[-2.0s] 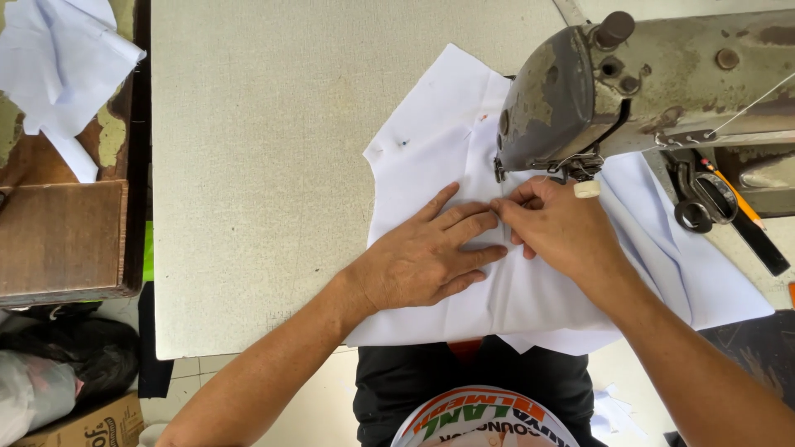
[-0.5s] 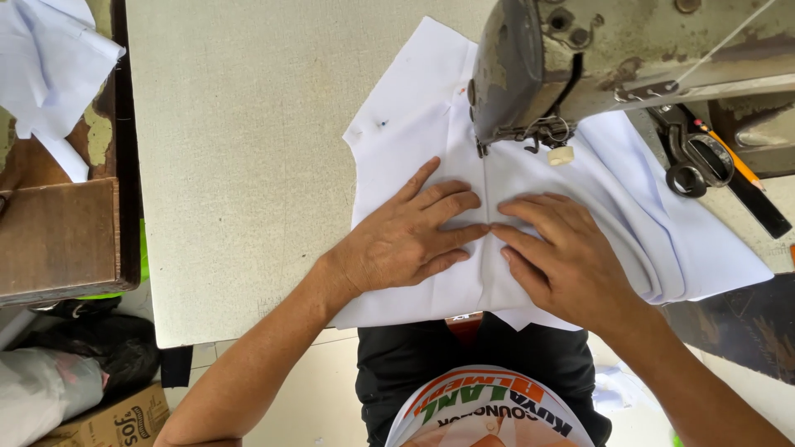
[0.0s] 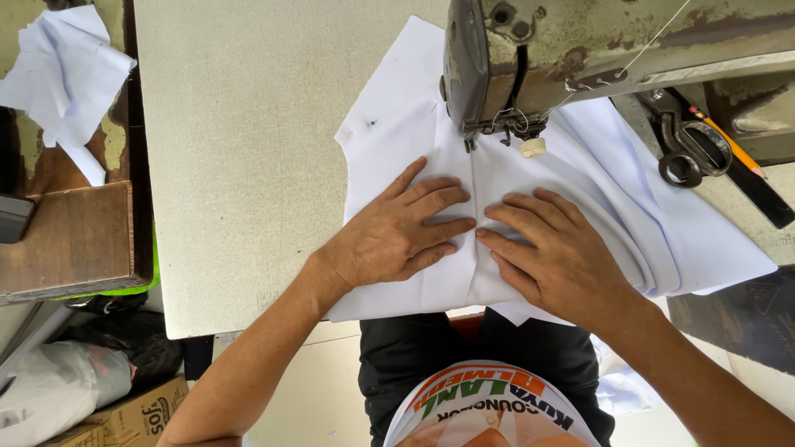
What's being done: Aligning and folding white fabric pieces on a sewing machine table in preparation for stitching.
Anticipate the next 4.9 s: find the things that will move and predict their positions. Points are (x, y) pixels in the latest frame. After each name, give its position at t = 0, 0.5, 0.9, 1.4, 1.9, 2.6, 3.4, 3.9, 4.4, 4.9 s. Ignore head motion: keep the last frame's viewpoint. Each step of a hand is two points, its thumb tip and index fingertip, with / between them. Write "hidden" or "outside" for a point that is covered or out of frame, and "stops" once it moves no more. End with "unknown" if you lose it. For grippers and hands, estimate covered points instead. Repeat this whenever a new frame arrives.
large white pinned garment fabric: (512, 192) (506, 187) (504, 180) (504, 168) (506, 166) (474, 184) (476, 182) (478, 172) (486, 162) (484, 161)
left hand: (458, 247)/(473, 226) (458, 248)/(474, 225) (457, 240)/(475, 216) (453, 222)/(471, 196) (447, 209)/(466, 189) (461, 212)/(448, 204) (445, 211)/(444, 213) (457, 206)/(452, 199) (453, 213)/(461, 191) (453, 217)/(462, 186)
right hand: (493, 251)/(482, 237) (498, 247)/(482, 216) (498, 236)/(482, 208) (495, 217)/(480, 188) (491, 184)/(470, 176) (475, 167)/(464, 180) (461, 184)/(475, 187) (485, 220)/(464, 189) (496, 214)/(487, 179) (485, 213)/(471, 176)

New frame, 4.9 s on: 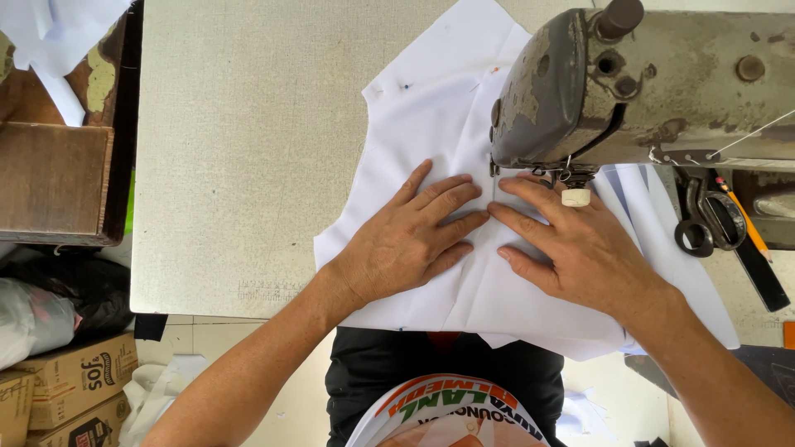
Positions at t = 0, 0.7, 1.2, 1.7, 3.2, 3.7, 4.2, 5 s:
large white pinned garment fabric: (513, 194) (514, 203) (515, 211) (519, 220) (504, 209) (511, 210) (527, 206) (524, 209)
left hand: (469, 245)/(485, 215) (469, 247)/(483, 219) (463, 248)/(476, 221) (461, 251)/(470, 220) (464, 250)/(474, 215) (466, 251)/(480, 216) (475, 252)/(482, 215) (472, 264)/(489, 221)
right hand: (501, 246)/(494, 205) (493, 193)/(501, 198) (648, 373)/(647, 345) unknown

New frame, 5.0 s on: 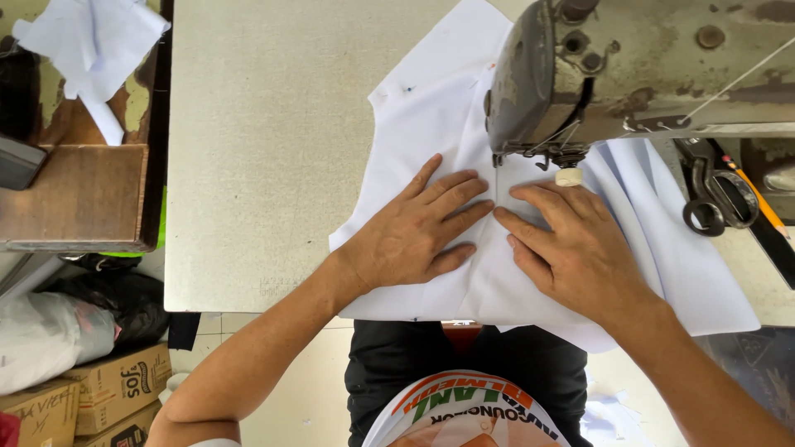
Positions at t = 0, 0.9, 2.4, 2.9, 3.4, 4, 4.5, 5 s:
large white pinned garment fabric: (524, 192) (526, 189) (530, 181) (529, 181) (533, 188) (538, 186) (546, 196) (557, 198)
left hand: (476, 248)/(491, 206) (480, 239)/(493, 196) (474, 207)/(487, 164) (473, 206)/(488, 165) (472, 208)/(488, 165) (493, 234)/(456, 159) (437, 144)/(406, 83) (468, 235)/(468, 175)

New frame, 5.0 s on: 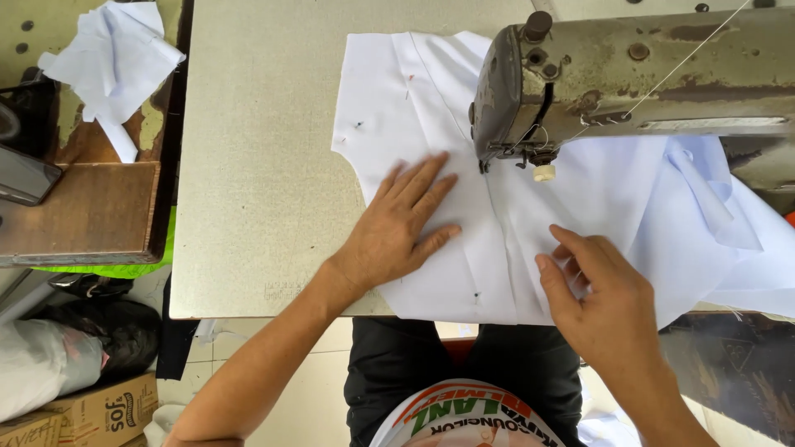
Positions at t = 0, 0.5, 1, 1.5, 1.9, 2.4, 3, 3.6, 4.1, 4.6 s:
large white pinned garment fabric: (534, 192) (529, 189) (527, 188) (529, 185) (533, 191) (537, 191) (536, 190) (507, 187) (501, 192) (530, 184)
left hand: (457, 230)/(455, 176) (484, 205)/(488, 204) (471, 188)/(487, 185) (483, 209)/(492, 186) (481, 238)/(493, 204) (489, 247)/(498, 204) (491, 290)/(495, 264) (432, 239)/(425, 190) (389, 224)/(384, 175) (486, 254)/(477, 197)
right hand: (546, 261)/(551, 234) (482, 228)/(504, 230) (493, 232)/(488, 244) (493, 242)/(489, 257) (493, 274)/(498, 283) (497, 279)/(500, 292) (508, 259)/(491, 241) (511, 270)/(491, 252) stops

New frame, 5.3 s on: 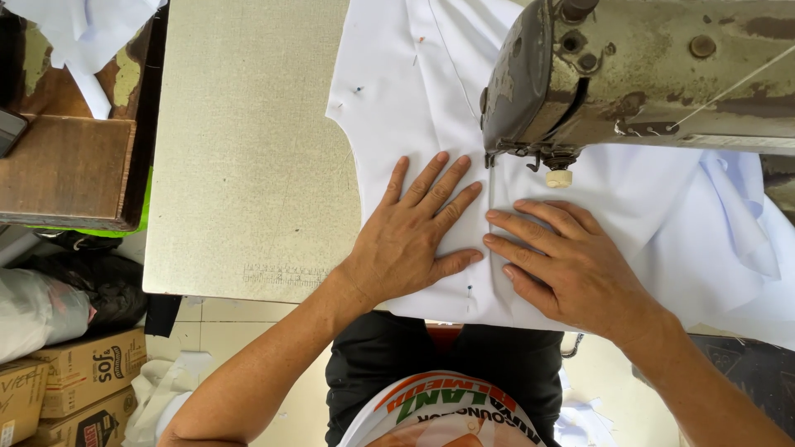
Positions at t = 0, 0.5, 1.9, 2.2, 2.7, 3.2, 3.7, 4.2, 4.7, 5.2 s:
left hand: (483, 257)/(481, 184) (482, 237)/(484, 163) (461, 227)/(470, 213) (469, 237)/(483, 219) (480, 250)/(484, 227) (483, 258)/(487, 230) (482, 259)/(486, 229) (477, 250)/(485, 228) (475, 248)/(483, 226) (481, 259)/(484, 228)
right hand: (505, 263)/(486, 242) (504, 244)/(485, 221) (470, 247)/(485, 248) (470, 260)/(479, 265) (468, 281)/(478, 292) (482, 288)/(479, 299) (471, 288)/(477, 296) (470, 282)/(471, 298) (475, 291)/(472, 293) (472, 292)/(473, 300)

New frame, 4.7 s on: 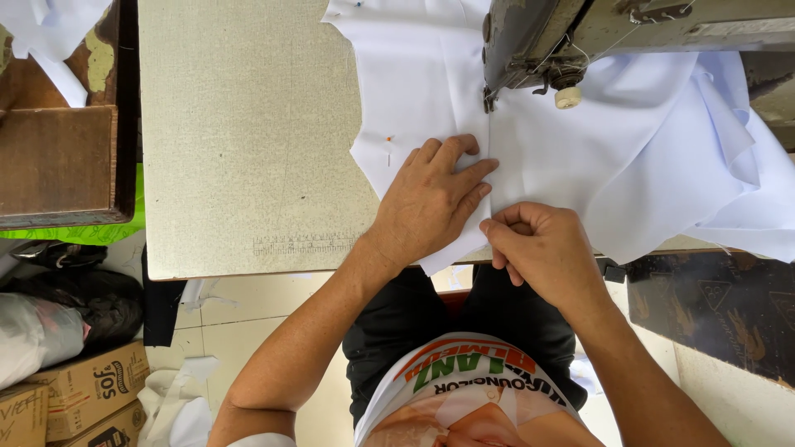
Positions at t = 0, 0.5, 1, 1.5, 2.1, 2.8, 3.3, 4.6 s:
large white pinned garment fabric: (542, 122) (543, 123) (541, 124) (529, 137) (519, 140) (537, 135) (554, 118) (551, 113)
left hand: (486, 185)/(490, 165) (493, 196)/(493, 167) (498, 205)/(498, 166) (415, 286)/(436, 294) (434, 269)/(446, 283) (440, 288)/(443, 311) (496, 222)/(503, 183) (491, 160)/(491, 177)
right hand: (490, 228)/(486, 233) (488, 229)/(488, 240) (491, 226)/(510, 244) (490, 230)/(485, 212) (490, 229)/(484, 213) (494, 232)/(489, 214) (506, 254)/(504, 230) (506, 251)/(500, 222)

